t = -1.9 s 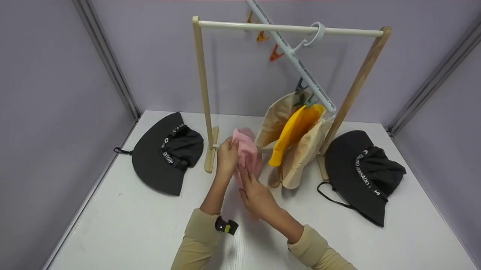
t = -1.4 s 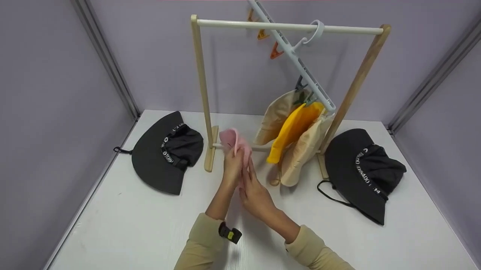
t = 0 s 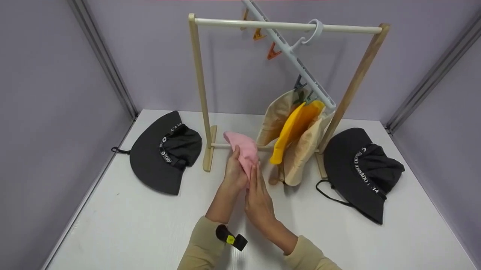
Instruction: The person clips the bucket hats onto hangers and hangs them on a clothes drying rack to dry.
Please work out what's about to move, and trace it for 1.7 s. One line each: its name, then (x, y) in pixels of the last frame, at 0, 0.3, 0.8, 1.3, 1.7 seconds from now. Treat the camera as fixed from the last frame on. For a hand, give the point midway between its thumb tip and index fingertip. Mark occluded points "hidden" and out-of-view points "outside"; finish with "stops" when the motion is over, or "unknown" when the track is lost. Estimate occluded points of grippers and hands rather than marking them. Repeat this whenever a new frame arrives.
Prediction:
pink bucket hat: (245, 154) (245, 154) (246, 154) (248, 160) (251, 168)
left hand: (241, 145) (244, 150) (244, 155) (237, 145) (238, 147)
right hand: (250, 179) (252, 181) (252, 180) (253, 165) (271, 92)

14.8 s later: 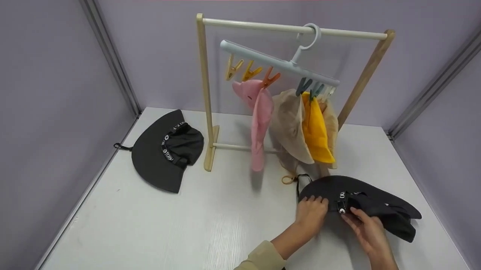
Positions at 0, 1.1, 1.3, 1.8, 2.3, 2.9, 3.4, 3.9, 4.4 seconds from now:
black bucket hat with lettered band: (360, 202) (317, 178) (309, 182) (285, 189) (273, 199) (264, 201) (251, 193) (248, 185) (240, 168)
left hand: (321, 208) (269, 197) (259, 196) (240, 202) (225, 206) (213, 178) (220, 165) (233, 162) (248, 153)
right hand: (350, 205) (362, 188) (359, 183) (336, 184) (327, 188) (312, 211) (293, 214) (271, 220) (257, 200)

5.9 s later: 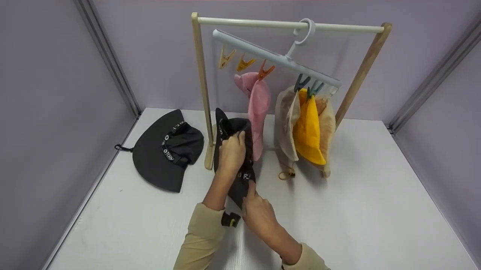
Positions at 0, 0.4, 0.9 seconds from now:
black bucket hat with lettered band: (237, 156) (241, 163) (244, 169)
left hand: (242, 133) (233, 132) (233, 136)
right hand: (246, 190) (245, 179) (252, 85)

